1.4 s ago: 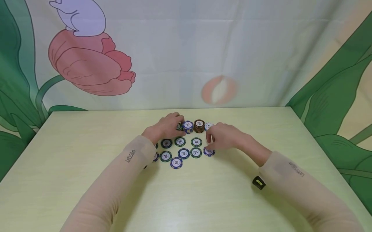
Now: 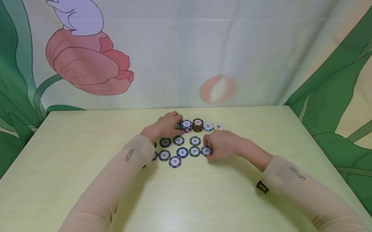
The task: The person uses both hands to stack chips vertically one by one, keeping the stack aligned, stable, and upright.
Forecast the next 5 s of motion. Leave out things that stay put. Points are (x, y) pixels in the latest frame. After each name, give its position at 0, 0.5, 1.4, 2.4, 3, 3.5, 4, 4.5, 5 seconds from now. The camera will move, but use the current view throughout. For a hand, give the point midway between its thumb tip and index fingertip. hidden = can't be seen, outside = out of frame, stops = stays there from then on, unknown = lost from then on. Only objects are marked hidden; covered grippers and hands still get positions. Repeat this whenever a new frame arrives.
purple poker chip: (207, 151) (205, 145) (189, 130) (187, 125) stops
left hand: (180, 126) (180, 126) (180, 127) (179, 126) (179, 126) (179, 126) (179, 126) (172, 125) (165, 127)
right hand: (201, 147) (199, 143) (186, 129) (186, 127) (184, 125) (184, 125) (188, 133) (190, 137) (192, 138)

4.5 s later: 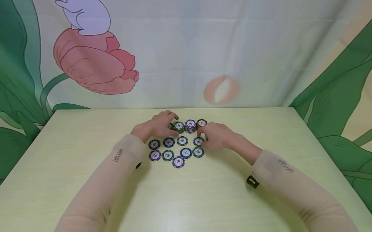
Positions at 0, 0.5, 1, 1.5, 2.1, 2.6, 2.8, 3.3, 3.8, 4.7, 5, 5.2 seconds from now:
green poker chip: (199, 141) (199, 142) (200, 142) (200, 142) (200, 141) (193, 137) (191, 136) (184, 133) (181, 130) (180, 127) stops
right hand: (194, 138) (195, 139) (195, 139) (196, 140) (196, 139) (190, 135) (187, 134) (182, 132) (179, 130) stops

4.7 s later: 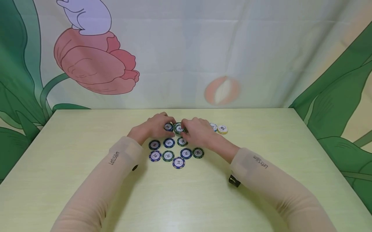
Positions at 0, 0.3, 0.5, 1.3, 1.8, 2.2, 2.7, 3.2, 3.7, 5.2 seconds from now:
green poker chip: (198, 153) (198, 153) (198, 153) (198, 153) (198, 153) (198, 153) (198, 152) (198, 153) (192, 143) (180, 127)
right hand: (178, 129) (178, 129) (178, 128) (179, 126) (182, 129) (190, 144) (193, 150) (197, 150) (189, 142) (178, 128)

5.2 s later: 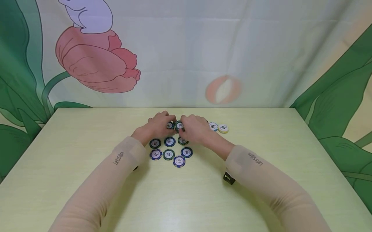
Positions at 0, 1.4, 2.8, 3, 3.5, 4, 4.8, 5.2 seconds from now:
green poker chip: (183, 140) (183, 140) (183, 140) (183, 138) (183, 130) (181, 126) (180, 124) (180, 123)
right hand: (179, 127) (180, 125) (183, 140) (181, 138) (179, 130) (179, 128) stops

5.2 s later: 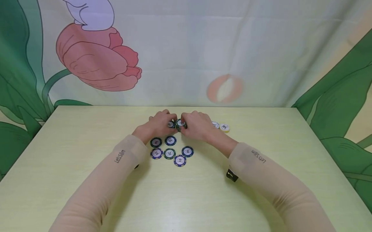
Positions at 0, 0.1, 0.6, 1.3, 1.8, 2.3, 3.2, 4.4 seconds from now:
green poker chip: (169, 153) (169, 153) (169, 153) (169, 153) (169, 153) (169, 153) (180, 147) (185, 142)
right hand: (179, 124) (179, 125) (179, 124) (178, 132) (175, 143) (171, 150) (180, 144) (183, 143)

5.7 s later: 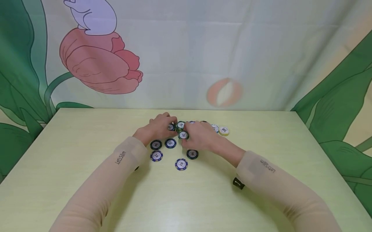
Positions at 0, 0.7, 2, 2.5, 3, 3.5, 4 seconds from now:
green poker chip: (184, 135) (183, 129) (181, 126) stops
right hand: (182, 135) (181, 130) (180, 127) (180, 125) (182, 124) (187, 124) (189, 127)

